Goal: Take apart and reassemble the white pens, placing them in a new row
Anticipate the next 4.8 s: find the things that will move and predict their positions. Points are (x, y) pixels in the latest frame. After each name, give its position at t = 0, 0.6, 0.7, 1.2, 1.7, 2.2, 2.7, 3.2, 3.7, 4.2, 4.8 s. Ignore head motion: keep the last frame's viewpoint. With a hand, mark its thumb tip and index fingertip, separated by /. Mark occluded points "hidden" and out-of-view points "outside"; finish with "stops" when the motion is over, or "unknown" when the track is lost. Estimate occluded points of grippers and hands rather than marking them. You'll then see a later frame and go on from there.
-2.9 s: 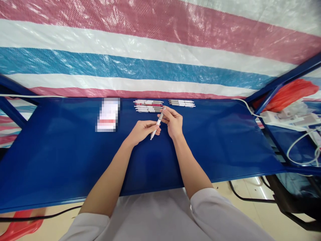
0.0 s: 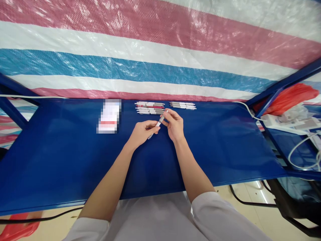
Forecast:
white pen barrel: (154, 130) (154, 131) (155, 127) (153, 132) (155, 127) (153, 135) (151, 134) (146, 129) (148, 129) (148, 128) (145, 121)
gray pen grip section: (163, 117) (163, 116) (162, 117) (163, 117) (162, 117) (165, 116) (175, 108) (161, 116) (160, 116) (159, 114) hidden
black ink refill: hidden hidden hidden hidden hidden (160, 124) (157, 118) (148, 115) (149, 114) (150, 115) (154, 117)
left hand: (161, 128)/(160, 124) (160, 127)/(159, 122) (160, 127)/(159, 123) (160, 126)/(161, 124) (160, 127)/(160, 124) (161, 127)/(162, 124) (156, 125)/(157, 124) (150, 120)/(150, 118) (151, 120)/(152, 118) stops
right hand: (165, 113)/(166, 111) (165, 113)/(166, 110) (164, 114)/(166, 110) (165, 113)/(166, 109) (164, 114)/(165, 110) (169, 112)/(170, 107) (180, 104)/(180, 99) (161, 118)/(156, 116) (162, 116)/(158, 118) (162, 114)/(158, 113) (165, 112)/(161, 112)

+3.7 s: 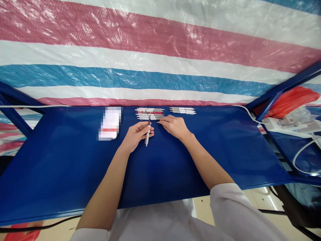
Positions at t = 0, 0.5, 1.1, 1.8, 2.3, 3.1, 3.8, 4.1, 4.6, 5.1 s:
white pen barrel: (148, 135) (149, 135) (145, 128) (150, 132) (153, 134) (149, 134) (145, 130) (146, 131) stops
black ink refill: (149, 121) (150, 121) (154, 123) (158, 128) (160, 127) (170, 127) (162, 129) stops
left hand: (151, 127)/(152, 124) (152, 127)/(153, 125) (152, 128)/(153, 124) (154, 132)/(154, 127) (157, 134)/(157, 131) (151, 129)/(151, 126) (146, 126)/(144, 123) (148, 127)/(146, 122) (148, 128)/(147, 120) (152, 132)/(150, 125)
right hand: (163, 122)/(158, 124) (162, 120)/(158, 119) (164, 119)/(161, 118) (162, 124)/(160, 123) (160, 127)/(162, 126) (175, 117)/(175, 113) (163, 122)/(162, 119) (163, 123)/(162, 119) stops

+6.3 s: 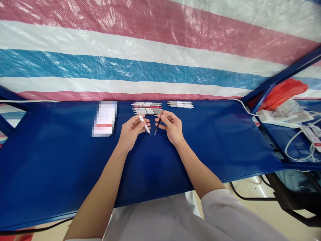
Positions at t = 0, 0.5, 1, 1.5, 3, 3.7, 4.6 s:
white pen barrel: (144, 125) (144, 124) (143, 124) (143, 124) (148, 124) (154, 133) (152, 128)
black ink refill: (158, 125) (159, 122) (160, 119) (159, 121) (165, 118) (162, 120) (157, 121)
left hand: (147, 121)/(145, 116) (147, 121)/(145, 116) (146, 121)/(144, 116) (146, 121)/(143, 116) (151, 127)/(153, 121) (159, 132)/(160, 132) (155, 130)/(156, 127)
right hand: (162, 115)/(162, 113) (162, 115)/(162, 112) (160, 119)/(157, 117) (164, 114)/(164, 112) (173, 111)/(173, 108) (168, 113)/(168, 111) (160, 116)/(161, 116)

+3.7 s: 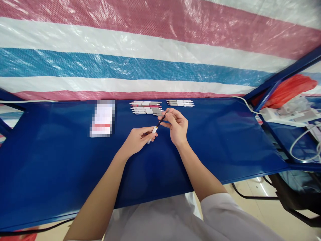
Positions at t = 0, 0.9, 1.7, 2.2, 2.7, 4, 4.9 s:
white pen barrel: (152, 134) (150, 129) (142, 123) (141, 122) (142, 125) (141, 122) (142, 126)
gray pen grip section: hidden hidden (155, 115) (157, 115) (157, 116) (158, 112) (167, 109)
black ink refill: (160, 120) (156, 122) (145, 113) (145, 114) (145, 114) (146, 112) (153, 117)
left hand: (158, 133)/(158, 133) (153, 130)/(154, 127) (144, 123)/(146, 122) (144, 123)/(145, 121) (145, 123)/(144, 120) (144, 124)/(144, 121) (145, 126)/(147, 122)
right hand: (166, 113)/(166, 111) (158, 117)/(159, 116) (159, 116)/(156, 112) (165, 116)/(159, 115) (166, 117)/(157, 116) (154, 117)/(153, 112) (168, 108)/(172, 106)

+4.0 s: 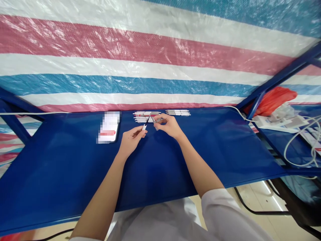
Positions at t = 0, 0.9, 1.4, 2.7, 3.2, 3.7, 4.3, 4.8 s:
white pen barrel: (143, 129) (144, 133) (144, 134) (151, 131) (153, 137) (153, 135) (154, 135) (151, 141)
gray pen grip section: (158, 120) (166, 118) (165, 118) (158, 123) (161, 128) stops
black ink refill: (147, 120) (154, 125) (154, 127) hidden hidden hidden hidden hidden
left hand: (146, 131)/(146, 128) (146, 133)/(149, 130) (147, 133)/(150, 130) (153, 132)/(154, 129) (155, 137)/(158, 137) (156, 136)/(157, 135) (156, 137)/(158, 135) (156, 137)/(159, 141)
right hand: (155, 125)/(153, 121) (167, 116)/(169, 115) (166, 116)/(169, 115) (158, 121)/(162, 120) (163, 122)/(163, 123) (162, 121)/(163, 121) (160, 122)/(165, 124) (161, 123)/(161, 121)

